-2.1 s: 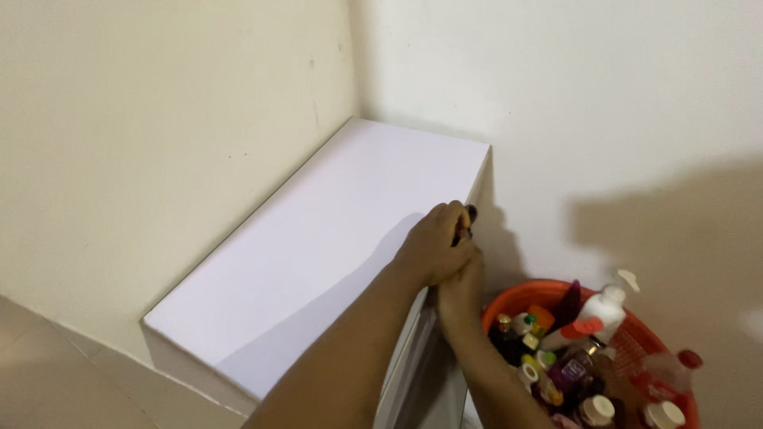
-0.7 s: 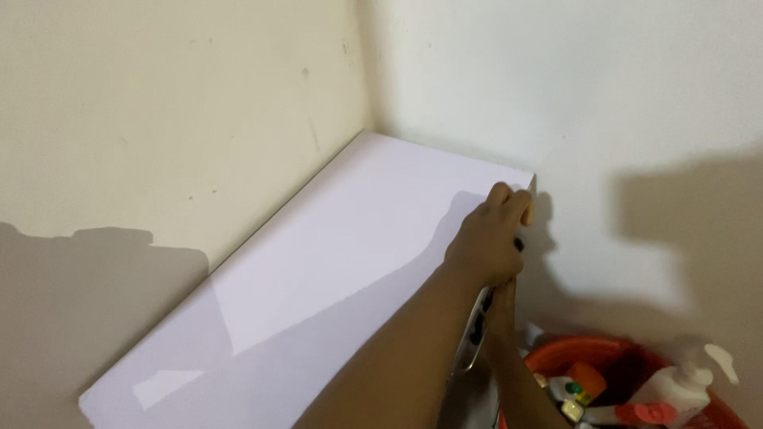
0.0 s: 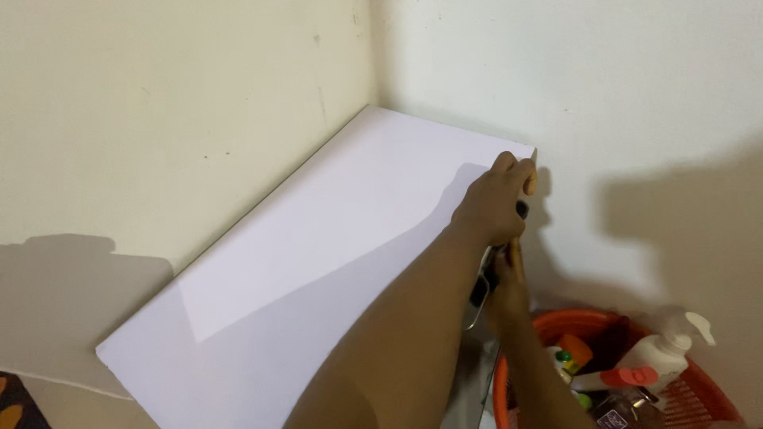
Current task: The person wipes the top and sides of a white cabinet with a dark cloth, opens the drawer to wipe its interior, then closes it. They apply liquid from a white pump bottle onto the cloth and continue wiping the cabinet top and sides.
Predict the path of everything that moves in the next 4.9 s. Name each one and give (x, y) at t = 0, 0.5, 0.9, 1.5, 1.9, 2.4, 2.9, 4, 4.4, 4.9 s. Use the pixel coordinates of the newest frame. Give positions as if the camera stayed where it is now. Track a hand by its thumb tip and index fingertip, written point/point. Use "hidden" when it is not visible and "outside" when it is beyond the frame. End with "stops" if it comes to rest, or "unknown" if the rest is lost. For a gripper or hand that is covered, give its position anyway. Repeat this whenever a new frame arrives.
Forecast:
dark cloth: (489, 274) (485, 304) (453, 331) (467, 311) (455, 320) (469, 298) (497, 268) (458, 311) (460, 332) (437, 378)
left hand: (506, 228)/(523, 193) (504, 217)/(528, 200) (470, 270)/(493, 255) (476, 261)/(486, 248) (464, 280)/(479, 258) (468, 285)/(474, 267) (465, 285)/(480, 269) (448, 267)/(468, 267) (449, 351)/(459, 338) (446, 369)/(448, 354)
right hand: (502, 255)/(510, 229) (495, 310)/(476, 286) (467, 322)/(472, 307) (485, 255)/(483, 235) (450, 332)/(448, 315) (472, 260)/(480, 260) (501, 236)/(507, 250) (466, 298)/(468, 295) (450, 340)/(449, 315) (412, 401)/(409, 368)

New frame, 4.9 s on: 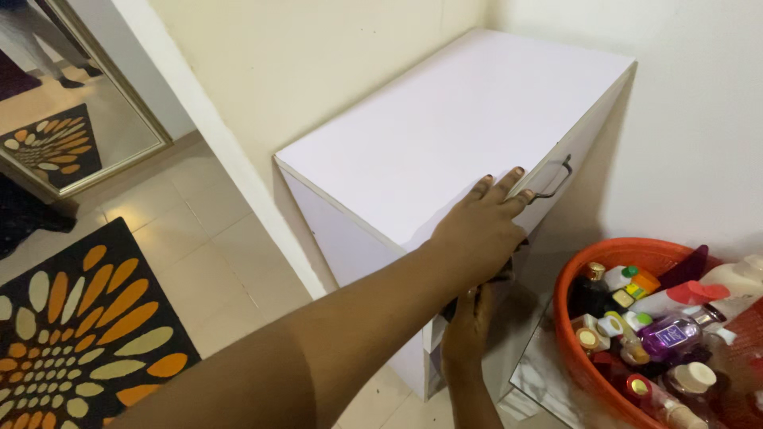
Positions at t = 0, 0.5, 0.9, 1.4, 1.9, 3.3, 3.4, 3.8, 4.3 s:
dark cloth: (495, 274) (453, 322) (455, 288) (644, 254) (672, 247) outside outside outside (734, 141)
left hand: (509, 250)/(511, 244) (467, 284)/(493, 289) (471, 229)/(503, 239) (456, 223)/(465, 228) (512, 225)/(514, 220) outside outside outside (747, 133)/(723, 122)
right hand: (471, 285)/(469, 267) (457, 315)/(464, 299) (485, 264)/(476, 245) (665, 215)/(641, 216) (734, 168)/(713, 167) outside outside outside outside

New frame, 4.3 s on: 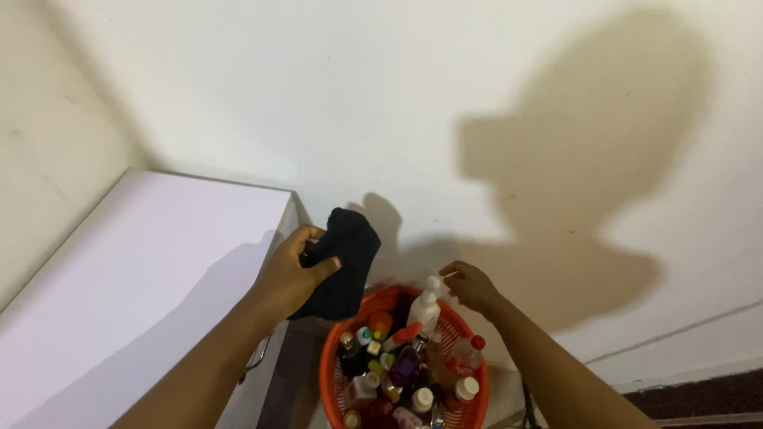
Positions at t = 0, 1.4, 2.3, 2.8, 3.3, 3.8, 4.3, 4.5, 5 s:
dark cloth: (341, 265) (344, 275) (300, 245) (53, 209) outside (91, 107) (9, 204) (130, 192) (142, 215)
white pump bottle: (424, 310) (432, 303) (400, 276) (132, 328) (105, 337) (109, 308) (143, 276) (120, 276) (133, 275)
left hand: (341, 262)/(334, 245) (342, 272)/(337, 255) (290, 241)/(286, 222) (27, 195)/(16, 171) outside (74, 140)/(71, 98) (146, 198)/(151, 173) (134, 198)/(148, 188) (155, 213)/(164, 189)
right hand: (447, 281)/(444, 275) (437, 279)/(437, 278) (379, 218)/(389, 216) (105, 213)/(145, 215) (102, 237)/(127, 248) (28, 77)/(68, 59) (51, 198)/outside (155, 181)/(93, 176) (119, 215)/(95, 184)

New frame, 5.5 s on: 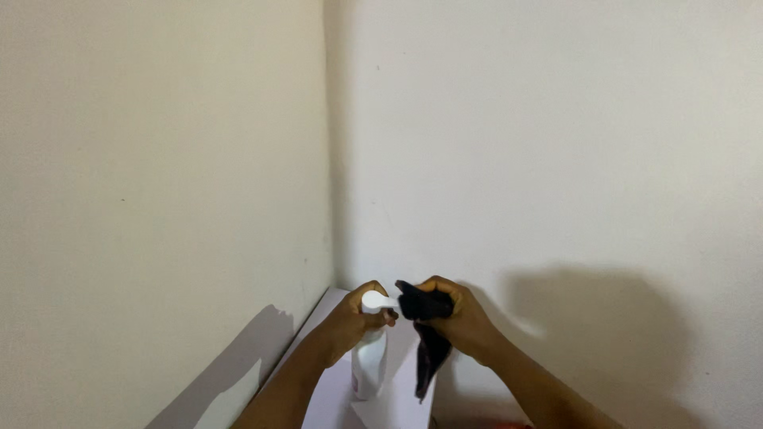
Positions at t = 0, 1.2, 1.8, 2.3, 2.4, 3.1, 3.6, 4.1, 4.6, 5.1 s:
dark cloth: (427, 319) (390, 306) (409, 334) (413, 336) (408, 328) (410, 320) (408, 316) (416, 322) (437, 354) (411, 370)
white pump bottle: (370, 356) (378, 363) (381, 358) (382, 362) (378, 358) (379, 351) (375, 347) (381, 352) (378, 354) (353, 335)
left hand: (397, 314)/(394, 309) (392, 319)/(388, 292) (387, 323)/(384, 294) (397, 331)/(379, 301) (392, 331)/(384, 297) (382, 309)/(381, 293) (379, 313)/(380, 291) (386, 316)/(385, 287) (394, 321)/(380, 293) (333, 290)/(309, 291)
right hand: (415, 322)/(409, 300) (405, 320)/(375, 293) (411, 333)/(400, 307) (422, 334)/(393, 310) (414, 329)/(392, 305) (412, 322)/(393, 299) (419, 319)/(387, 297) (421, 320)/(400, 297) (429, 342)/(408, 323) (428, 366)/(389, 352)

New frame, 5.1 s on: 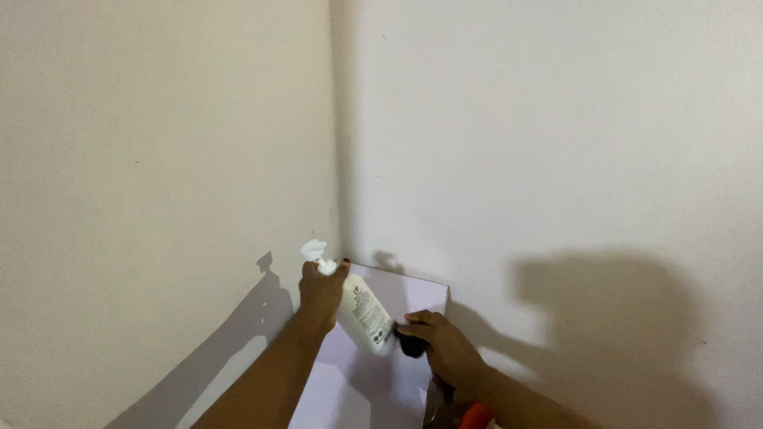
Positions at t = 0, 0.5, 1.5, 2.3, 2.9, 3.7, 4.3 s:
dark cloth: (414, 343) (417, 340) (379, 306) (451, 341) (445, 307) (424, 393) (505, 423)
white pump bottle: (361, 310) (364, 291) (368, 307) (335, 302) (323, 320) (316, 299) (329, 316)
left hand: (345, 267)/(323, 269) (337, 250)/(311, 254) (362, 248)/(346, 254) (342, 256)/(317, 250) (346, 282)/(323, 273) (338, 313)/(300, 299) (492, 386)/(494, 384)
right hand: (430, 341)/(394, 326) (418, 341)/(405, 316) (398, 309)/(362, 286) (452, 341)/(433, 328) (449, 301)/(449, 289) (435, 404)/(417, 387) (531, 399)/(523, 388)

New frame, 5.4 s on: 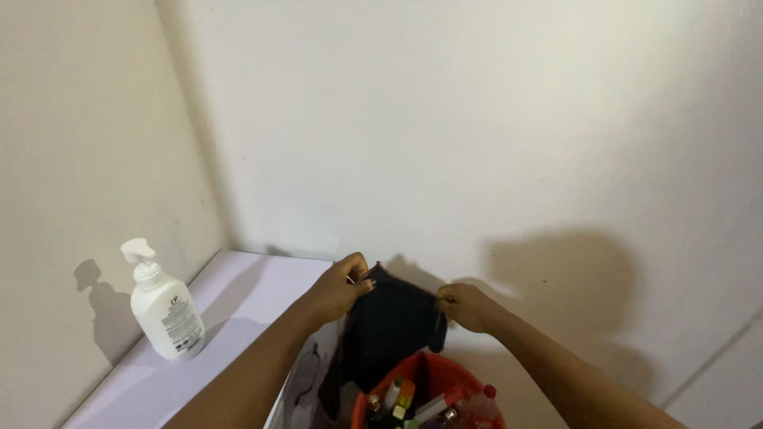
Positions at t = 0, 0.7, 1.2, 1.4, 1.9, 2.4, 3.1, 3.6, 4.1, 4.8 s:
dark cloth: (387, 328) (392, 321) (415, 324) (420, 321) (403, 317) (393, 311) (373, 269) (359, 267) (346, 278) (288, 273)
white pump bottle: (166, 312) (166, 312) (166, 312) (166, 312) (166, 312) (166, 312) (166, 312) (166, 312) (166, 312) (255, 302)
left hand: (375, 283)/(362, 284) (362, 264)/(369, 266) (370, 273)/(367, 279) (386, 264)/(384, 276) (383, 270)/(388, 278) (380, 272)/(387, 281) (343, 252)/(342, 261) (339, 248)/(331, 250) (229, 250)/(173, 219) (259, 238)/(260, 238)
right hand: (436, 302)/(443, 310) (404, 278)/(391, 278) (398, 261)/(395, 267) (387, 261)/(377, 256) (389, 256)/(373, 235) (411, 274)/(412, 255) (392, 250)/(380, 252) (357, 249)/(348, 249) (351, 261)/(347, 259) (304, 292)/(291, 244)

